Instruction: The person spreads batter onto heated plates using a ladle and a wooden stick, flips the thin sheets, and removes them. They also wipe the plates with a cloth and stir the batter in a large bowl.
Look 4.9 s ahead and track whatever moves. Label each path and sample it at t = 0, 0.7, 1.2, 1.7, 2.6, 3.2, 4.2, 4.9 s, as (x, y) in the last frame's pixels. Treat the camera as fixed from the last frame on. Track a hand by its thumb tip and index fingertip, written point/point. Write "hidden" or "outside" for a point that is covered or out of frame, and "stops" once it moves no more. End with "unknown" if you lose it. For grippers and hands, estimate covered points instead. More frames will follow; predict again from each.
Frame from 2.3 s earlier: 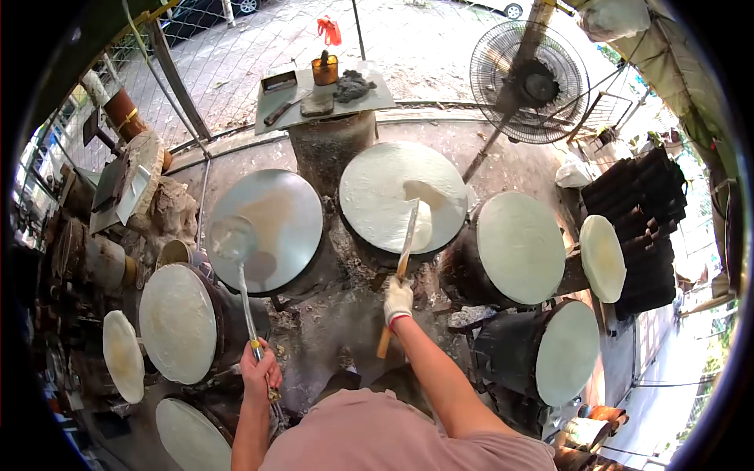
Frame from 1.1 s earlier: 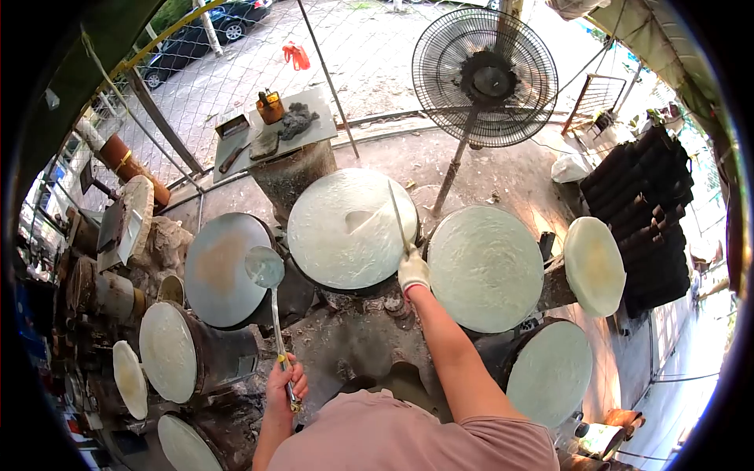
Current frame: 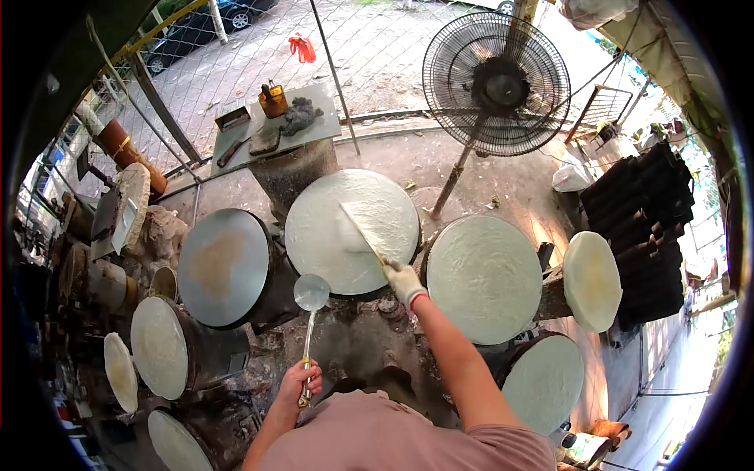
long metal ladle: (309, 333) (326, 278) (283, 296) (211, 250) (176, 251) (166, 280) (137, 315) (154, 375)
flat wooden spreading stick: (379, 256) (366, 295) (364, 291) (275, 268) (238, 272) (228, 261) (206, 266) (206, 266)
left hand: (314, 368)/(315, 365) (344, 307)/(340, 310) (291, 332)/(291, 332) (220, 286)/(216, 285) (174, 290)/(170, 275) (159, 319)/(158, 301) (156, 340)/(157, 335) (176, 387)/(174, 383)
right hand: (388, 266)/(388, 262) (373, 308)/(370, 305) (372, 304)/(370, 294) (278, 282)/(282, 271) (234, 278)/(242, 271) (225, 265)/(228, 259) (215, 264)/(219, 264) (214, 256)/(219, 259)

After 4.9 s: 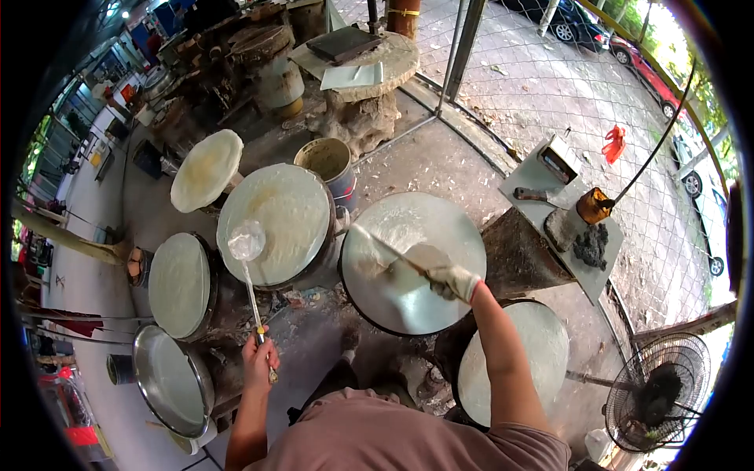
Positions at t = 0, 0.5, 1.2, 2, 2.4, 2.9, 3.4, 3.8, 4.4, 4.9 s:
long metal ladle: (252, 297) (262, 327) (220, 324) (198, 331) (239, 355) (300, 379) (286, 356) (279, 344) (315, 361) (328, 370)
flat wooden spreading stick: (418, 268) (423, 294) (353, 343) (339, 336) (389, 362) (436, 349) (468, 317) (424, 337) (434, 322) (453, 308)
left hand: (269, 341)/(268, 329) (281, 373)/(279, 361) (219, 363)/(225, 356) (197, 371)/(203, 363) (240, 398)/(245, 386) (299, 424)/(304, 411) (282, 405)/(288, 392) (270, 387)/(277, 376) (300, 397)/(307, 395) (323, 397)/(323, 398)
right hand: (436, 274)/(436, 281) (440, 304)/(437, 306) (351, 351)/(348, 347) (335, 341)/(343, 338) (382, 371)/(383, 365) (434, 365)/(434, 360) (465, 324)/(470, 318) (424, 345)/(426, 338) (441, 330)/(442, 322) (450, 316)/(448, 309)

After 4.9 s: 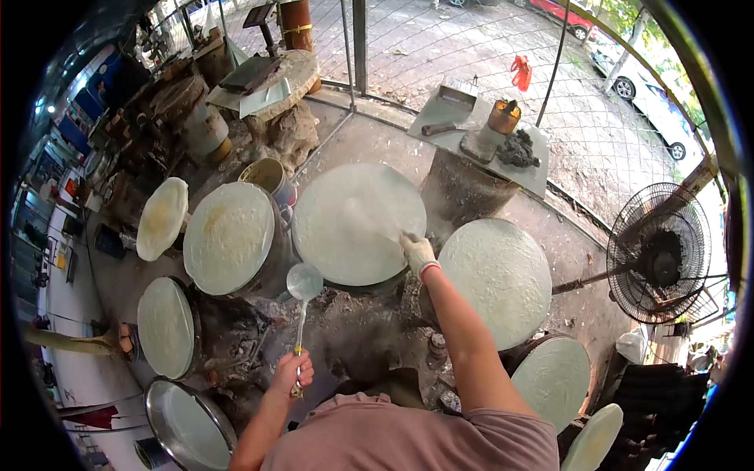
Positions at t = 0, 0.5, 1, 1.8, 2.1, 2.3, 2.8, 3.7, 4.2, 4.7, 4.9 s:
long metal ladle: (300, 325) (325, 273) (291, 304) (144, 403) (140, 410) (134, 407) (135, 386) (144, 409) (148, 426) stops
flat wooden spreading stick: (398, 238) (364, 300) (361, 306) (165, 290) (154, 293) (133, 296) (205, 234) (67, 269) (160, 290) (158, 300) (136, 333)
thin round batter sheet: (166, 327) (166, 327) (166, 327) (166, 327) (164, 330) (151, 332) (194, 265) (95, 309) (156, 335) (150, 342) (146, 345)
left hand: (305, 354)/(306, 356) (338, 304)/(336, 307) (294, 332)/(301, 332) (155, 416)/(156, 417) (150, 423)/(150, 421) (142, 420)/(143, 417) (142, 398)/(143, 395) (154, 414)/(155, 414) (157, 431)/(158, 430) (158, 433)/(159, 432) (161, 435)/(162, 435)
right hand: (397, 245)/(395, 243) (371, 311)/(368, 306) (373, 316)/(370, 303) (162, 300)/(169, 300) (152, 304)/(161, 303) (136, 310)/(141, 309) (200, 249)/(204, 250) (77, 292)/(78, 288) (161, 306)/(165, 300) (159, 311)/(163, 307) (143, 335)/(141, 330)

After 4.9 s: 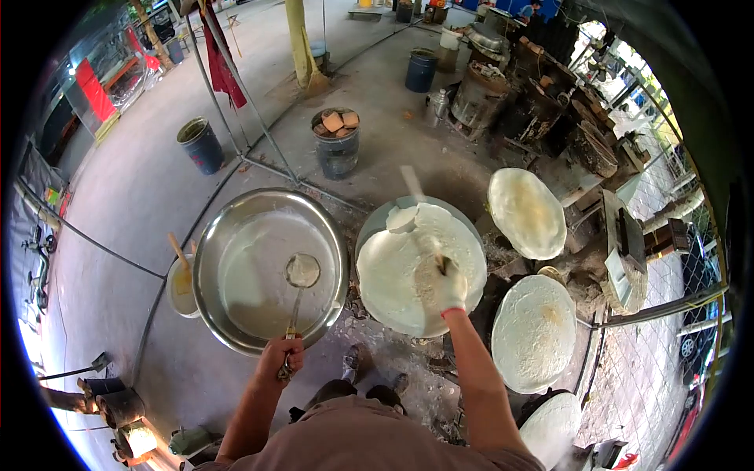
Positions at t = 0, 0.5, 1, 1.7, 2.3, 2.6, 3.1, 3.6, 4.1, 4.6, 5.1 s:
long metal ladle: (296, 307) (252, 310) (260, 304) (382, 310) (441, 341) (425, 323) (353, 319) (336, 329) (330, 329) (331, 332) (338, 334)
flat wooden spreading stick: (434, 247) (391, 203) (403, 194) (438, 345) (496, 331) (490, 286) (450, 281) (451, 297) (442, 293) stops
thin round batter sheet: (421, 268) (405, 277) (422, 269) stops
left hand: (297, 342)/(297, 341) (261, 340)/(262, 338) (267, 339)/(268, 335) (374, 361)/(373, 357) (435, 376)/(431, 376) (422, 356)/(423, 354) (353, 363)/(354, 355) (337, 368)/(338, 362) (330, 369)/(331, 363) (330, 375)/(331, 368) (337, 377)/(337, 369)
right hand: (438, 268)/(441, 259) (409, 214)/(411, 210) (413, 199)/(413, 192) (451, 368)/(444, 368) (494, 361)/(499, 344) (490, 310)/(492, 294) (451, 292)/(454, 279) (452, 302)/(454, 295) (446, 306)/(452, 297) (447, 299)/(450, 293) (443, 296)/(443, 292)

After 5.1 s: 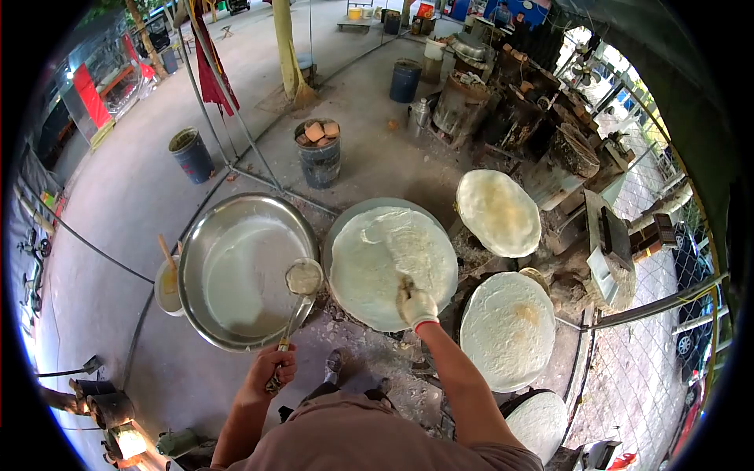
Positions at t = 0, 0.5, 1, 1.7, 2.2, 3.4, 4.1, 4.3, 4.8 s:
long metal ladle: (292, 316) (287, 315) (290, 315) (280, 316) (276, 315) (265, 315) (278, 318) stops
flat wooden spreading stick: (404, 286) (413, 285) (421, 290) (419, 273) (387, 307) (382, 272) (420, 290) (389, 316) (382, 284)
left hand: (290, 356)/(292, 349) (286, 355)/(287, 349) (288, 354)/(290, 349) (276, 353)/(279, 349) (273, 352)/(277, 347) (263, 354)/(266, 348) (275, 358)/(278, 351) stops
right hand: (404, 289)/(406, 286) (409, 288)/(412, 286) (415, 300)/(424, 298) (414, 276)/(418, 277) (388, 315)/(398, 311) (382, 281)/(389, 274) (418, 305)/(425, 301) (394, 332)/(400, 324) (381, 288)/(385, 280)

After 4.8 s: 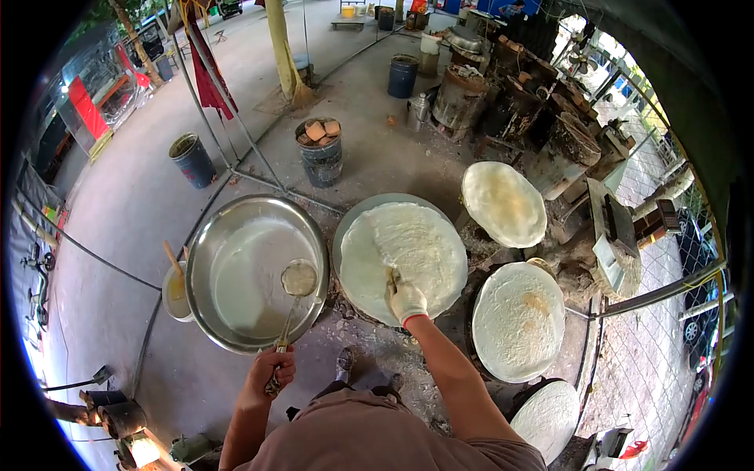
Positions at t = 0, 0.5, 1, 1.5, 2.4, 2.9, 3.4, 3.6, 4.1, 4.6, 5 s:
long metal ladle: (289, 318) (300, 314) (397, 316) (469, 341) (541, 318) (531, 316) (527, 311) (531, 306) (538, 302) (446, 327) (435, 333)
flat wooden spreading stick: (392, 279) (409, 303) (544, 382) (544, 384) (544, 371) (532, 353) (521, 349) (527, 345) (530, 348) (514, 363) (532, 358)
left hand: (289, 357)/(291, 350) (297, 353)/(300, 348) (372, 348)/(378, 346) (447, 375)/(448, 368) (518, 347)/(519, 334) (523, 347)/(520, 341) (523, 331)/(518, 332) (514, 329)/(515, 333) (504, 343)/(515, 340) (419, 360)/(424, 357) (409, 366)/(414, 362)
right hand: (392, 283)/(396, 275) (405, 310)/(412, 298) (538, 379)/(536, 377) (537, 385)/(544, 383) (540, 380)/(542, 375) (529, 364)/(527, 358) (520, 357)/(515, 352) (524, 364)/(523, 356) (522, 360)/(531, 349) (509, 373)/(517, 363) (528, 364)/(534, 356)

